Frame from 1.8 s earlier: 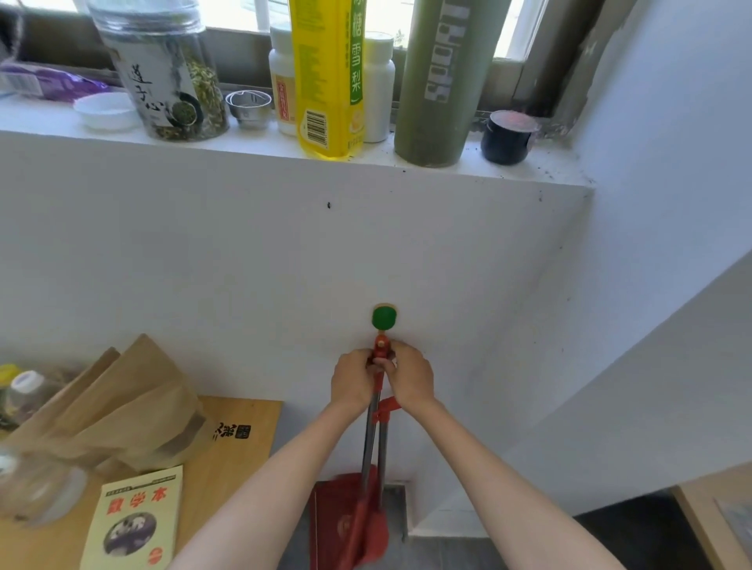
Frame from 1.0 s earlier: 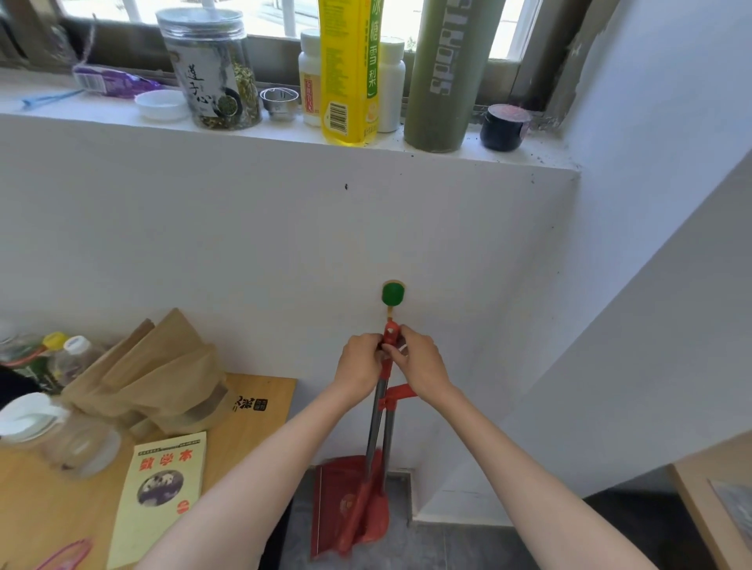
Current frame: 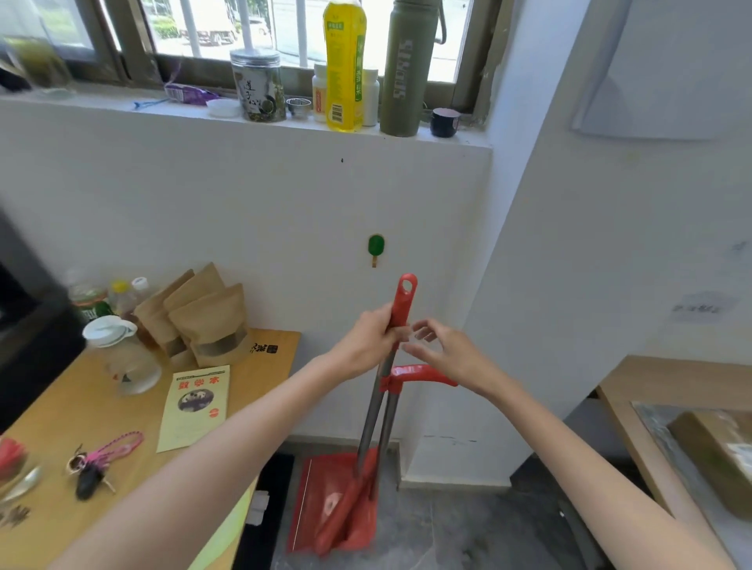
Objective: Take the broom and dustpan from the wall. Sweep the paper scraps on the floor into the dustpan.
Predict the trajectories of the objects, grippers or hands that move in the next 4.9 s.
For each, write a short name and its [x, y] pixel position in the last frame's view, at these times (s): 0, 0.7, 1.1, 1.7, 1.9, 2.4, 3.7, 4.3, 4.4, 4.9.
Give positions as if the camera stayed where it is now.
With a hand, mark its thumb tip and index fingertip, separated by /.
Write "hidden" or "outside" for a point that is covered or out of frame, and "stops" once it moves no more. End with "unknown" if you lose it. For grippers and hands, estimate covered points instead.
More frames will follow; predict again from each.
red broom with grey pole: [371, 417] outside outside outside outside hidden hidden hidden hidden hidden
red long-handled dustpan: [335, 501] outside outside outside hidden hidden hidden hidden hidden hidden
left hand: [404, 327]/[408, 327] [406, 454]/[411, 444] outside/[393, 546] outside outside unknown
right hand: [402, 345]/[410, 332] [397, 533]/[417, 535] outside outside outside unknown

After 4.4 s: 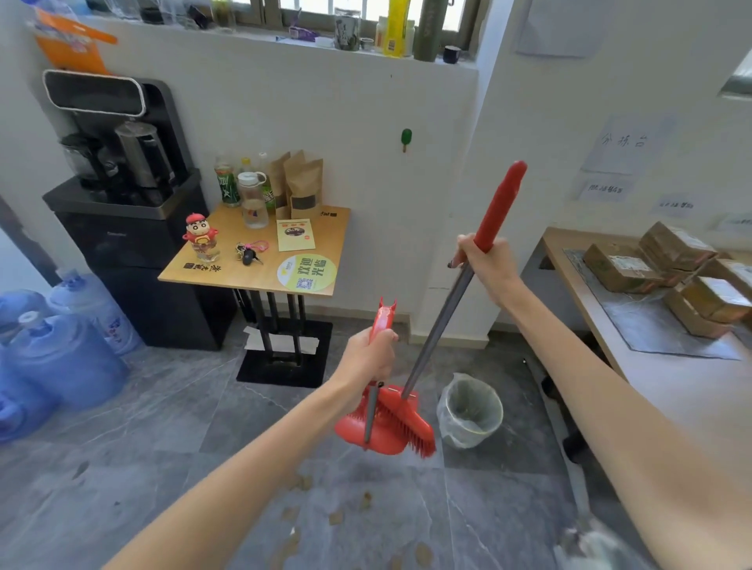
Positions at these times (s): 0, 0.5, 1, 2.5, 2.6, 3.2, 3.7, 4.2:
red broom with grey pole: [447, 315] [445, 380] [416, 544] outside outside outside outside outside
red long-handled dustpan: [375, 421] [329, 450] [271, 512] outside outside outside outside outside
left hand: [392, 338]/[397, 342] [329, 359]/[329, 367] [249, 434]/[249, 445] outside outside outside unknown
right hand: [462, 242]/[458, 259] [466, 343]/[463, 346] [445, 540]/[448, 536] outside outside outside outside outside

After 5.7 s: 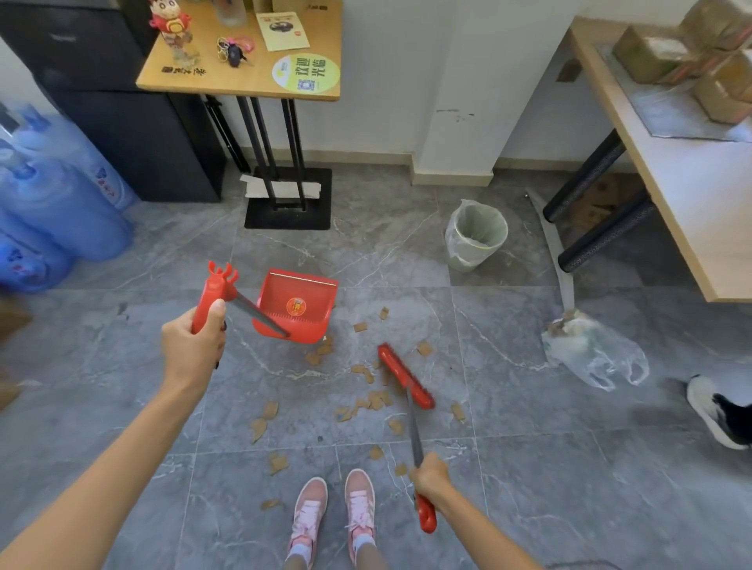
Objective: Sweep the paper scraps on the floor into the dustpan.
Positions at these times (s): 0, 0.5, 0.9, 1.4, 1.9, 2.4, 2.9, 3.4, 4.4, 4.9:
red broom with grey pole: [414, 429] [434, 434] [467, 357] [424, 422] [403, 468] [397, 331] [371, 316] [339, 424] [304, 313] [292, 302]
red long-handled dustpan: [294, 307] [266, 309] [292, 294] [308, 315] [255, 313] [191, 291] [206, 250] [135, 295] [92, 310] [132, 263]
brown paper scraps: [364, 402] [351, 413] [357, 404] [361, 408] [338, 434] [308, 420] [314, 379] [306, 413] [264, 420] [286, 385]
left hand: [218, 301]/[219, 330] [206, 289]/[207, 319] [204, 284]/[205, 312] [217, 293]/[219, 321] [149, 293]/[153, 326] [106, 270]/[104, 301] [106, 248]/[111, 271] [33, 284]/[33, 318] [8, 309]/[9, 338] [67, 262]/[68, 284]
right hand: [414, 471]/[416, 470] [467, 485]/[464, 488] [477, 388]/[479, 393] [434, 471]/[430, 474] [438, 525]/[443, 535] [413, 371]/[418, 374] [393, 345]/[393, 348] [353, 487]/[362, 481] [320, 350]/[324, 350] [308, 334]/[309, 333]

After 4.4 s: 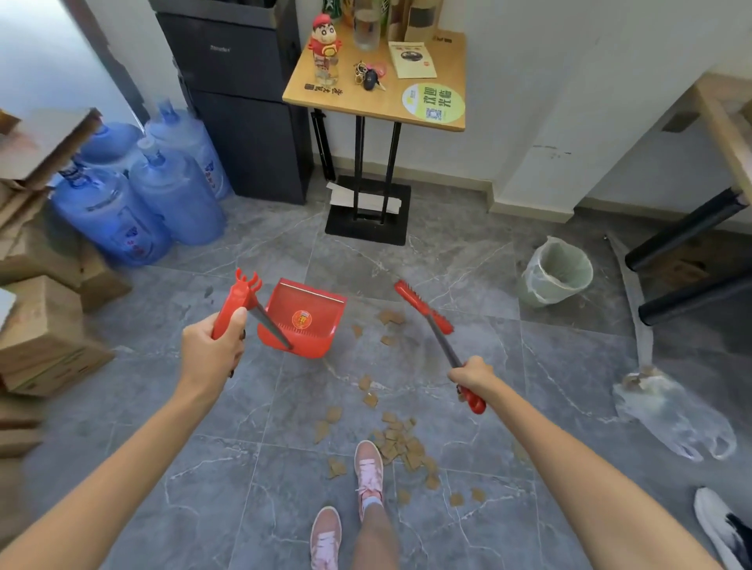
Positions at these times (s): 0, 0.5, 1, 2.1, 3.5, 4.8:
red broom with grey pole: [442, 341] [411, 323] [415, 443] outside outside outside
red long-handled dustpan: [301, 319] [310, 273] [305, 322] [177, 542] [237, 547] outside
brown paper scraps: [397, 438] [400, 404] [392, 443] [382, 556] [394, 541] [429, 533]
left hand: [240, 308]/[241, 335] [262, 266]/[263, 287] [247, 308]/[245, 337] [35, 547]/outside [108, 567]/outside outside
right hand: [456, 379]/[460, 381] [426, 357]/[426, 356] [446, 503]/[445, 493] outside outside outside

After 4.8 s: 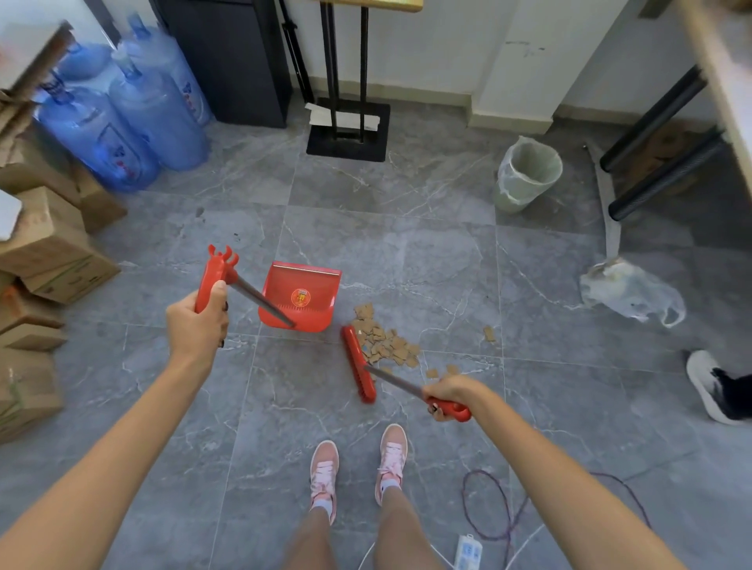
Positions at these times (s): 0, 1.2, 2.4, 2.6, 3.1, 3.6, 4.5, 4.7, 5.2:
red broom with grey pole: [394, 380] [564, 344] [514, 319] [493, 331] [452, 399] [498, 365] [511, 295] [500, 303] [453, 331]
red long-handled dustpan: [298, 297] [352, 284] [351, 283] [343, 290] [291, 313] [296, 324] [367, 232] [368, 231] [352, 259]
brown paper scraps: [387, 343] [410, 334] [410, 334] [410, 334] [392, 348] [392, 346] [392, 346] [394, 341] [399, 339]
left hand: [220, 282]/[223, 309] [259, 260]/[260, 278] [249, 265]/[255, 288] [245, 272]/[250, 296] [208, 286]/[211, 310] [217, 289]/[218, 315] [299, 208]/[305, 227] [303, 209]/[308, 230] [295, 236]/[295, 259]
right hand: [424, 401]/[431, 404] [591, 365]/[599, 364] [518, 341]/[525, 344] [492, 365]/[489, 368] [473, 440]/[476, 444] [517, 402]/[520, 409] [523, 324]/[529, 324] [510, 334]/[517, 333] [475, 362]/[479, 367]

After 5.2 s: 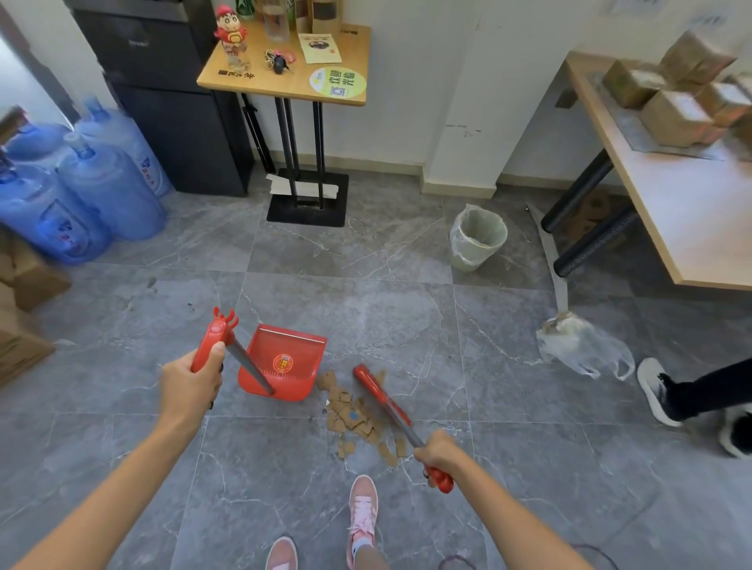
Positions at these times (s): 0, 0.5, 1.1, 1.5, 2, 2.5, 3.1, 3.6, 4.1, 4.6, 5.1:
red broom with grey pole: [398, 422] [382, 459] [303, 409] [316, 427] [349, 483] [428, 523] [435, 461] [407, 442] [410, 504] [450, 544] outside
red long-handled dustpan: [282, 363] [222, 416] [156, 446] [169, 442] [199, 450] [236, 463] [253, 474] [271, 462] [259, 490] [250, 505] [268, 521]
brown paper scraps: [356, 417] [339, 438] [306, 452] [312, 437] [337, 471] [355, 499] [364, 483] [363, 471] [360, 488] [362, 509] [362, 509]
left hand: [218, 343]/[216, 371] [136, 390]/[129, 425] [79, 440]/[70, 479] [73, 447]/[66, 481] [103, 445]/[94, 483] [134, 444]/[127, 477] [162, 457]/[155, 493] [186, 454]/[182, 485] [187, 473]/[176, 509] [177, 479]/[163, 518] [208, 501]/[193, 538]
right hand: [422, 457]/[426, 462] [415, 493]/[416, 503] [336, 430]/[336, 427] [333, 455]/[350, 446] [376, 525]/[384, 518] outside/[468, 559] [462, 501]/[466, 510] [421, 485]/[424, 483] outside outside outside

